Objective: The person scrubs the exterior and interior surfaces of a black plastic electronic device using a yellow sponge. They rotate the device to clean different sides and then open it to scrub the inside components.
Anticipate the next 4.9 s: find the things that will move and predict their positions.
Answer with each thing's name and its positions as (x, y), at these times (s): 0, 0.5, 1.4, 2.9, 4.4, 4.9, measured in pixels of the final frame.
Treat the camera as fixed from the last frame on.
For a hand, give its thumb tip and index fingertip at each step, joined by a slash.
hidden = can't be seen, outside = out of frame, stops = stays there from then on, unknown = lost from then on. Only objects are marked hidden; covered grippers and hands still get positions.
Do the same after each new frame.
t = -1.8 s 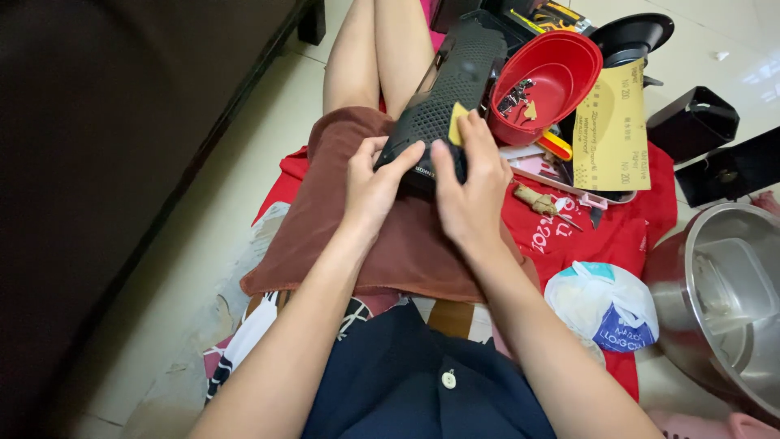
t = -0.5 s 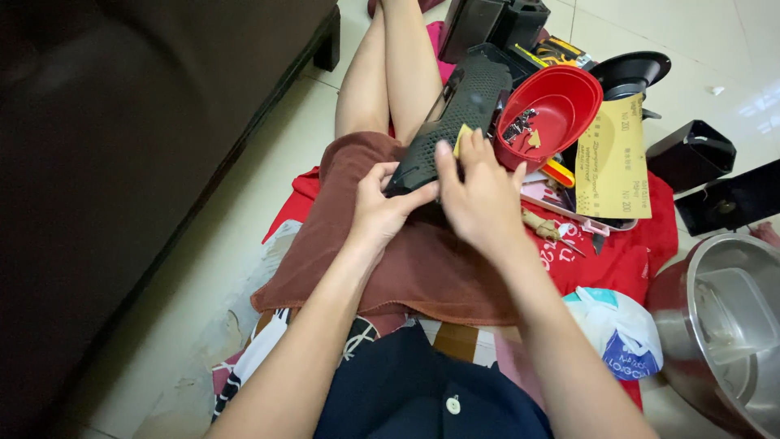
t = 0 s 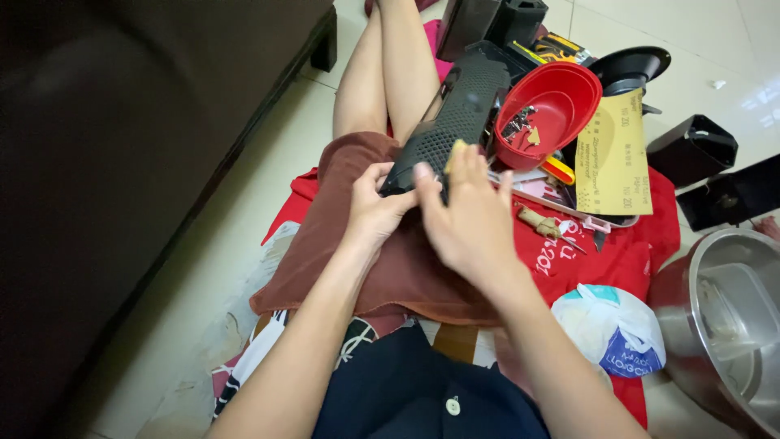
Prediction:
black plastic speaker casing: (452, 122) (454, 124) (451, 126) (472, 131) (466, 130) (457, 134)
small yellow scrubbing pad: (457, 156) (436, 154) (448, 157) (478, 173) (478, 174) (469, 194)
left hand: (432, 186)/(406, 167) (424, 195)/(403, 167) (425, 198)/(405, 165) (430, 163)/(431, 175) (425, 154)/(427, 161) (367, 159)/(405, 161)
right hand: (418, 166)/(458, 150) (394, 160)/(432, 147) (397, 164)/(450, 153) (438, 202)/(480, 165) (430, 204)/(476, 170) (427, 241)/(465, 192)

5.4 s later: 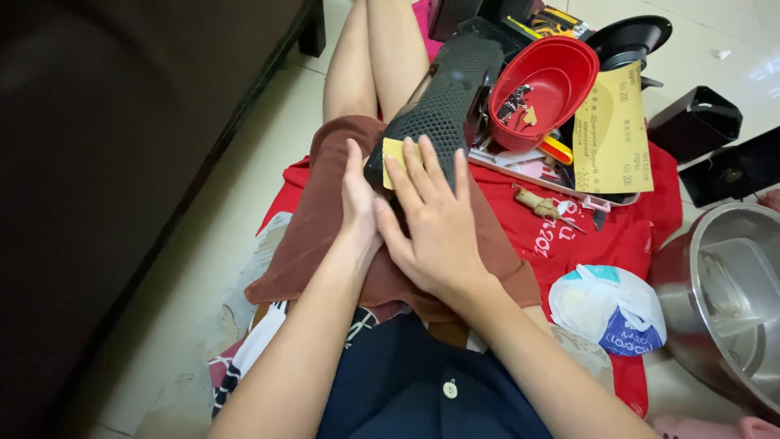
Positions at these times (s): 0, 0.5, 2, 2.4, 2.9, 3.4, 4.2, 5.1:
black plastic speaker casing: (441, 112) (442, 113) (437, 96) (448, 101) (446, 98) (447, 94) (446, 106) (447, 111)
small yellow scrubbing pad: (395, 162) (386, 171) (403, 128) (400, 139) (381, 143) (374, 141) (382, 147) (390, 156)
left hand: (351, 135)/(398, 149) (342, 137)/(398, 146) (340, 132)/(393, 137) (348, 127)/(397, 132) (342, 131)/(390, 134) (338, 135)/(388, 135) (363, 142)/(390, 141) (363, 142)/(400, 146)
right hand: (375, 205)/(386, 161) (373, 215)/(382, 169) (370, 165)/(392, 134) (380, 165)/(384, 145) (364, 167)/(366, 151) (358, 157)/(366, 150) (373, 163)/(375, 154) (369, 175)/(381, 169)

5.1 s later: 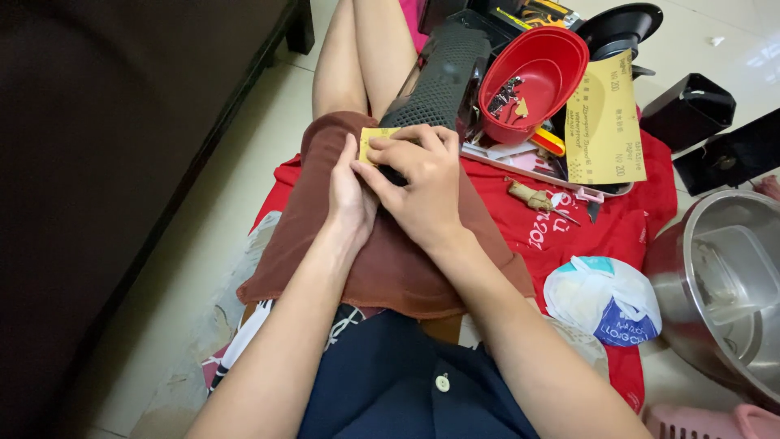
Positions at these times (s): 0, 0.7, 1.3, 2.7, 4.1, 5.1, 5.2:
small yellow scrubbing pad: (377, 144) (377, 141) (381, 128) (383, 118) (386, 101) (351, 166) (349, 172)
left hand: (351, 131)/(389, 135) (357, 128)/(387, 126) (358, 128)/(383, 127) (355, 131)/(346, 107) (380, 109)/(370, 128) (348, 150)/(361, 137) (345, 156)/(361, 144)
right hand: (356, 163)/(368, 158) (355, 160)/(367, 156) (353, 157)/(371, 138) (375, 136)/(378, 127) (395, 142)/(390, 123) stops

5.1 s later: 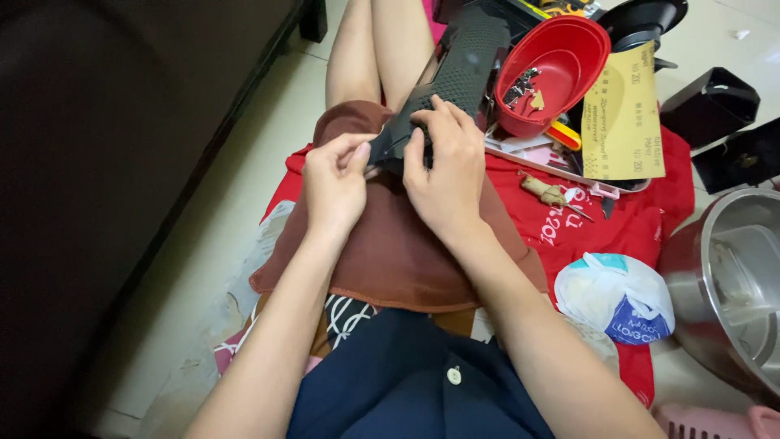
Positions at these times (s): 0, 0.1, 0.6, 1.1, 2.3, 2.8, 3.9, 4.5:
small yellow scrubbing pad: (368, 162) (367, 168) (383, 129) (399, 132) (424, 132) (400, 150) (402, 148) (413, 144)
left hand: (366, 146)/(380, 133) (364, 152)/(379, 139) (377, 134)/(387, 126) (388, 148)/(406, 137) (373, 149)/(392, 144) (378, 132)/(404, 142) (376, 136)/(404, 135) (364, 133)/(397, 129)
right hand: (419, 134)/(413, 121) (417, 133)/(413, 120) (419, 132)/(412, 120) (425, 130)/(412, 109) (395, 177)/(410, 138) (394, 190)/(387, 163) (409, 177)/(384, 157) (411, 186)/(398, 150)

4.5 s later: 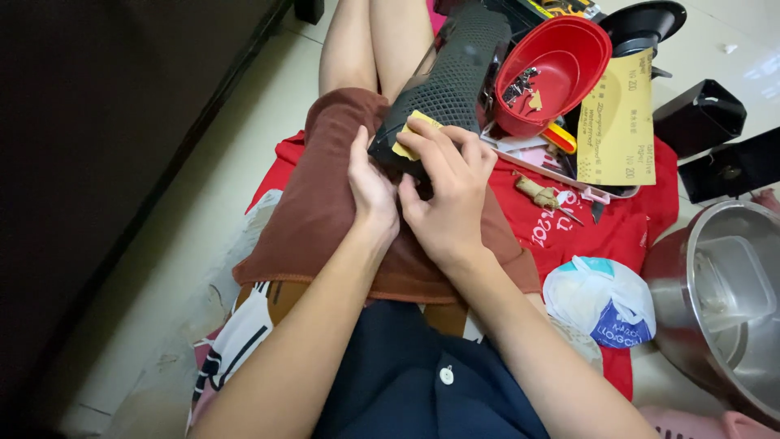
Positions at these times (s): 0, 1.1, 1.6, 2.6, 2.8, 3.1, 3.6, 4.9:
small yellow scrubbing pad: (416, 135) (422, 127) (443, 114) (409, 128) (411, 121) (443, 123) (406, 125) (440, 138)
left hand: (363, 121)/(397, 119) (364, 116)/(404, 116) (363, 117)/(403, 117) (377, 109)/(405, 115) (373, 112)/(404, 119) stops
right hand: (411, 179)/(400, 140) (403, 171)/(414, 137) (414, 179)/(434, 120) (417, 177)/(399, 138) (418, 177)/(402, 130) (428, 173)/(435, 126) (402, 180)/(395, 133) (430, 179)/(433, 140)

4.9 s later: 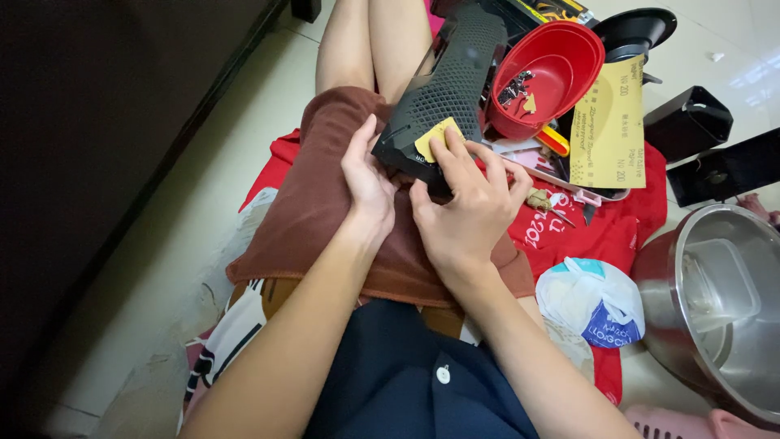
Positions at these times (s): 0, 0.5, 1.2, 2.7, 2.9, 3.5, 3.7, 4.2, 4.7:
small yellow scrubbing pad: (439, 139) (446, 111) (446, 126) (433, 120) (433, 128) (436, 109) (464, 118) (443, 141) (429, 135)
left hand: (370, 116)/(405, 128) (381, 112)/(401, 118) (386, 114)/(406, 118) (380, 113)/(406, 120) (383, 109)/(407, 116) (391, 110)/(408, 111) stops
right hand: (428, 180)/(431, 141) (416, 185)/(439, 110) (425, 183)/(440, 127) (414, 176)/(427, 123) (416, 184)/(428, 132) (400, 179)/(432, 112) (416, 185)/(462, 117) (420, 183)/(439, 146) (398, 182)/(426, 140)

